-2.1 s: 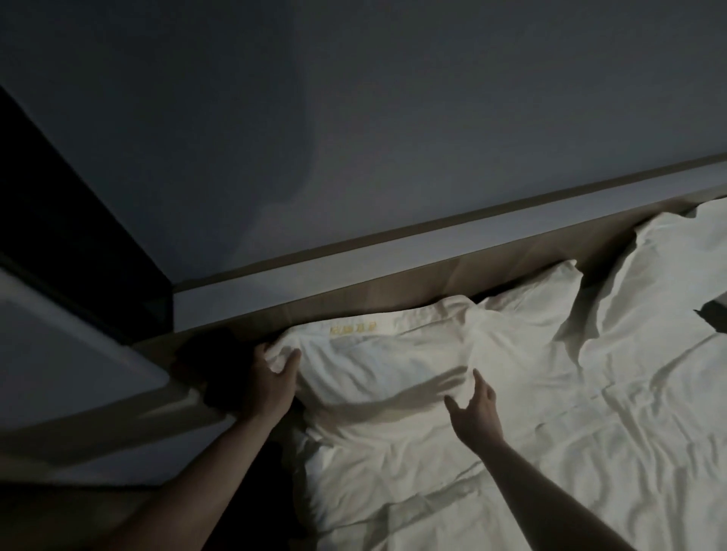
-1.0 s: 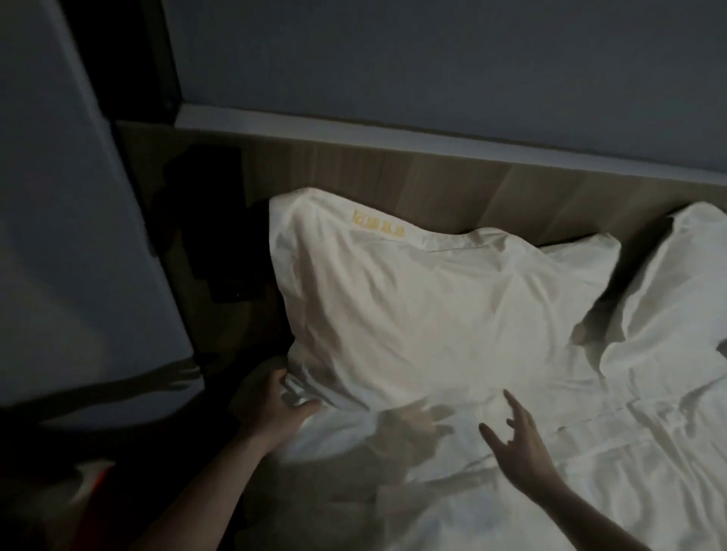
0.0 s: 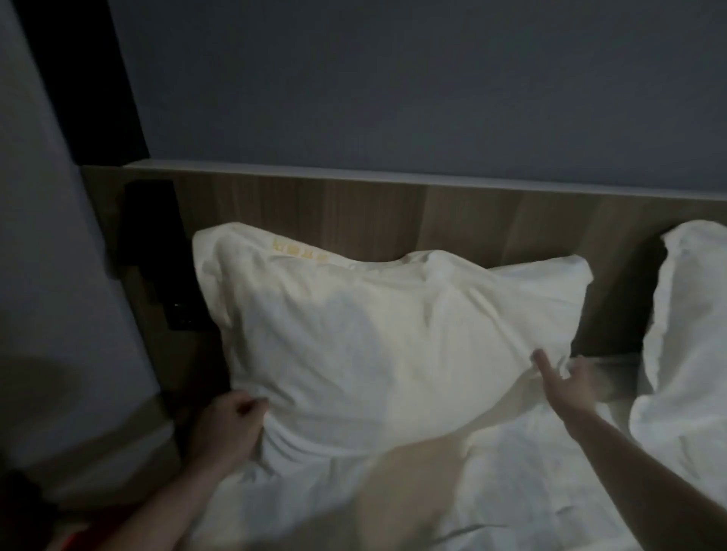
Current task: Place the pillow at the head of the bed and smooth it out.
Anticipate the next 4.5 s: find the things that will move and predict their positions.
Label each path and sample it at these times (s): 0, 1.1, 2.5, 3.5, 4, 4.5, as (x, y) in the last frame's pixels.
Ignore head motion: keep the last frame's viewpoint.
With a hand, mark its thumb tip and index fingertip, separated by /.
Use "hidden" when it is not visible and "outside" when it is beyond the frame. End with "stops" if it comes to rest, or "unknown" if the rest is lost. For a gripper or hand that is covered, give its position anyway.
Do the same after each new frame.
white pillow with gold lettering: (392, 347) (362, 349) (419, 366) (416, 357) (421, 344) (399, 350)
left hand: (267, 405)/(257, 423) (340, 316)/(312, 267) (298, 265)/(297, 224) (293, 316)/(250, 310) (290, 369)/(278, 396) (313, 371)/(301, 327)
right hand: (534, 351)/(568, 365) (561, 304)/(579, 300) (472, 282)/(471, 287) (503, 280)/(528, 266) (496, 363)/(525, 347) (475, 380)/(504, 359)

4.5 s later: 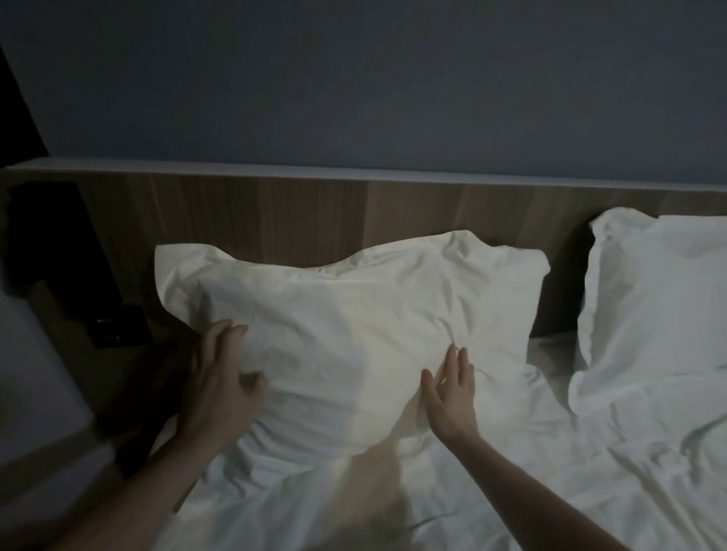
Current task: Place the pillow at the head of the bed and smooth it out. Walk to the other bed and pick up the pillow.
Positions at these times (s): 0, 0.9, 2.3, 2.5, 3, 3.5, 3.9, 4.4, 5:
white pillow with gold lettering: (358, 347) (398, 340) stops
left hand: (259, 380)/(244, 335) outside unknown
right hand: (427, 374)/(454, 350) outside/(298, 535) unknown

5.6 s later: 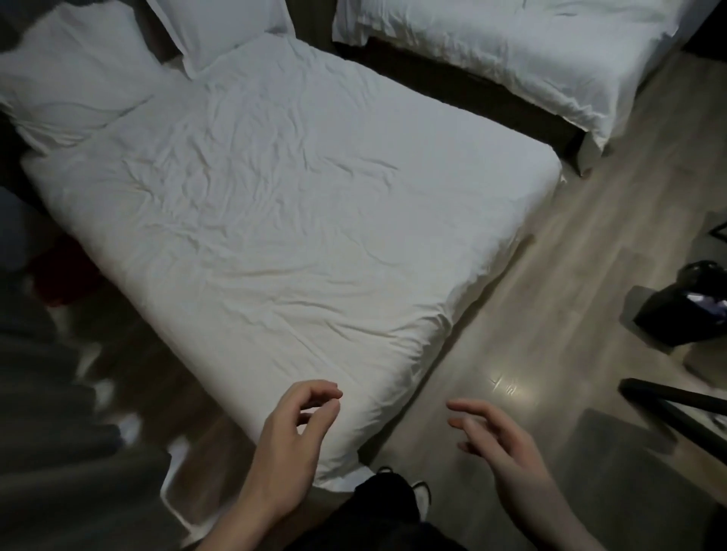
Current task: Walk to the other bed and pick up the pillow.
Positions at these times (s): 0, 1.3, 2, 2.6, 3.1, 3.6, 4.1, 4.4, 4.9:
left hand: (333, 406)/(343, 401) (631, 106)/(639, 104) (669, 17)/(672, 18) outside outside outside outside outside outside
right hand: (460, 425)/(446, 414) outside/(699, 94) outside outside outside outside outside outside outside

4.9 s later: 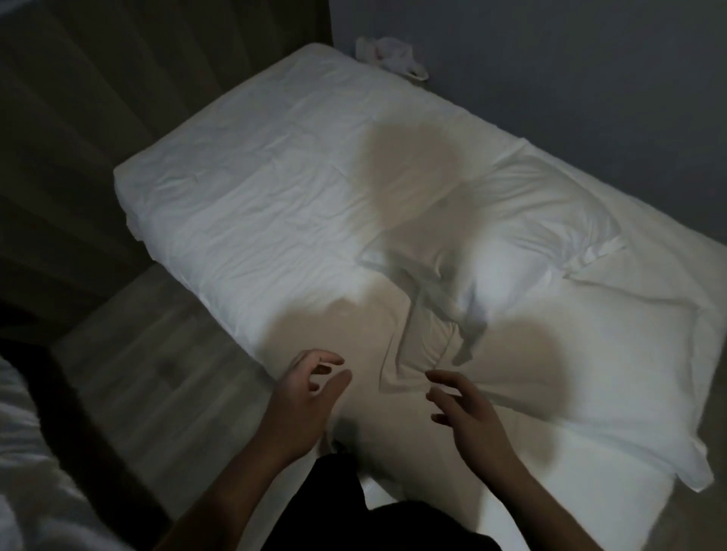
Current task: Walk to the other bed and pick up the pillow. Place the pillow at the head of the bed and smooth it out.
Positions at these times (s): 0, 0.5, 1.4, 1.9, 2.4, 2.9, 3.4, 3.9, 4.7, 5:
white pillow with gold lettering: (500, 239) (493, 236) (394, 295) (338, 352) (303, 398) (289, 429) (291, 454) (254, 433) (144, 333) (116, 360)
left hand: (345, 372)/(343, 368) (339, 302)/(337, 307) (339, 308)/(341, 271) (279, 383)/(254, 389) (120, 543)/(98, 496) (133, 509)/(126, 528) (222, 481)/(186, 546) (227, 477)/(211, 524) outside outside
right hand: (434, 391)/(426, 379) (476, 297)/(509, 310) (339, 291)/(351, 298) (378, 335)/(378, 296) (303, 324)/(343, 329) (235, 381)/(291, 361) (232, 384)/(256, 369) (199, 387)/(208, 370) (17, 328)/(11, 328) outside

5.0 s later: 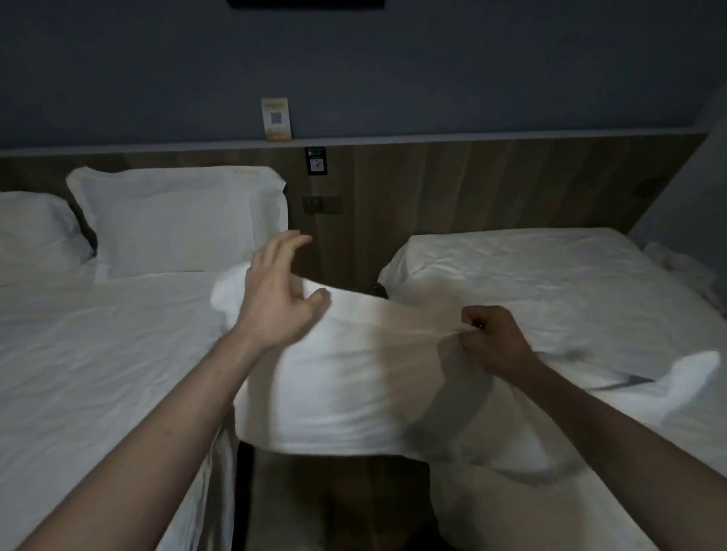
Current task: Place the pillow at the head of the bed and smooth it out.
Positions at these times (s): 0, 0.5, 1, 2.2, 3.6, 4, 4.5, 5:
white pillow with gold lettering: (415, 386) (449, 350) (454, 241) (459, 200) (446, 286) (443, 277) (467, 219) (464, 224)
left hand: (325, 291)/(311, 244) (364, 288)/(340, 299) (385, 163)/(373, 179) (409, 200)/(400, 211) (412, 258)/(382, 262) (409, 250)/(390, 241) (410, 202)/(397, 194) (408, 201)/(393, 196)
right hand: (469, 339)/(482, 333) (494, 297)/(502, 293) (489, 226)/(494, 214) (487, 220)/(479, 223) (467, 252)/(466, 250) (470, 245)/(477, 259) (506, 176)/(508, 187) (489, 194)/(494, 195)

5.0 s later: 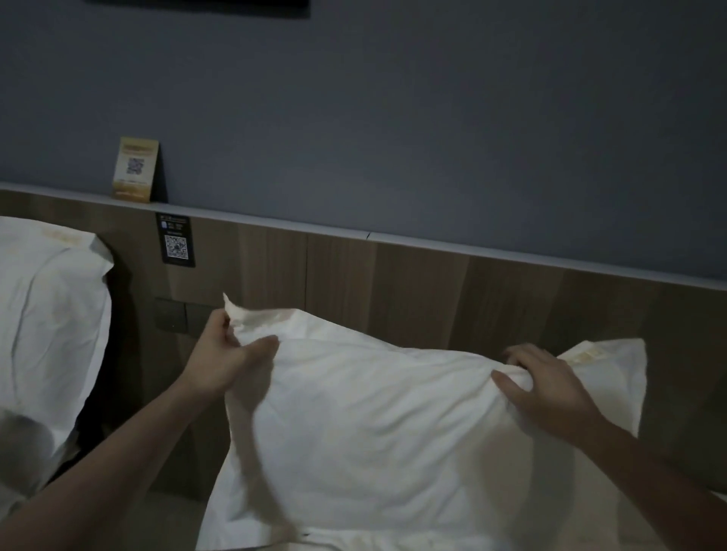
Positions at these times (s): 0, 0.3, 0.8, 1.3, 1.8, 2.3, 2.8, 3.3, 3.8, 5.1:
white pillow with gold lettering: (415, 443) (412, 438) (406, 445) (396, 429) (345, 410) (328, 416) (283, 369) (367, 300) (400, 436) (492, 492)
left hand: (273, 343)/(246, 323) (286, 341)/(276, 302) (372, 382)/(347, 342) (320, 403)/(307, 381) (390, 275)/(378, 267) (384, 240)/(384, 236) (314, 109)/(314, 97) (98, 43)/(80, 44) (185, 332)/(178, 326) (280, 205)/(297, 201)
right hand: (496, 374)/(510, 379) (492, 376)/(500, 379) (590, 440)/(628, 431) (563, 350)/(556, 348) (433, 296)/(440, 318) (464, 391)/(484, 398) (411, 337)/(390, 354) (470, 107)/(481, 148) (456, 289)/(478, 304) (563, 344)/(538, 343)

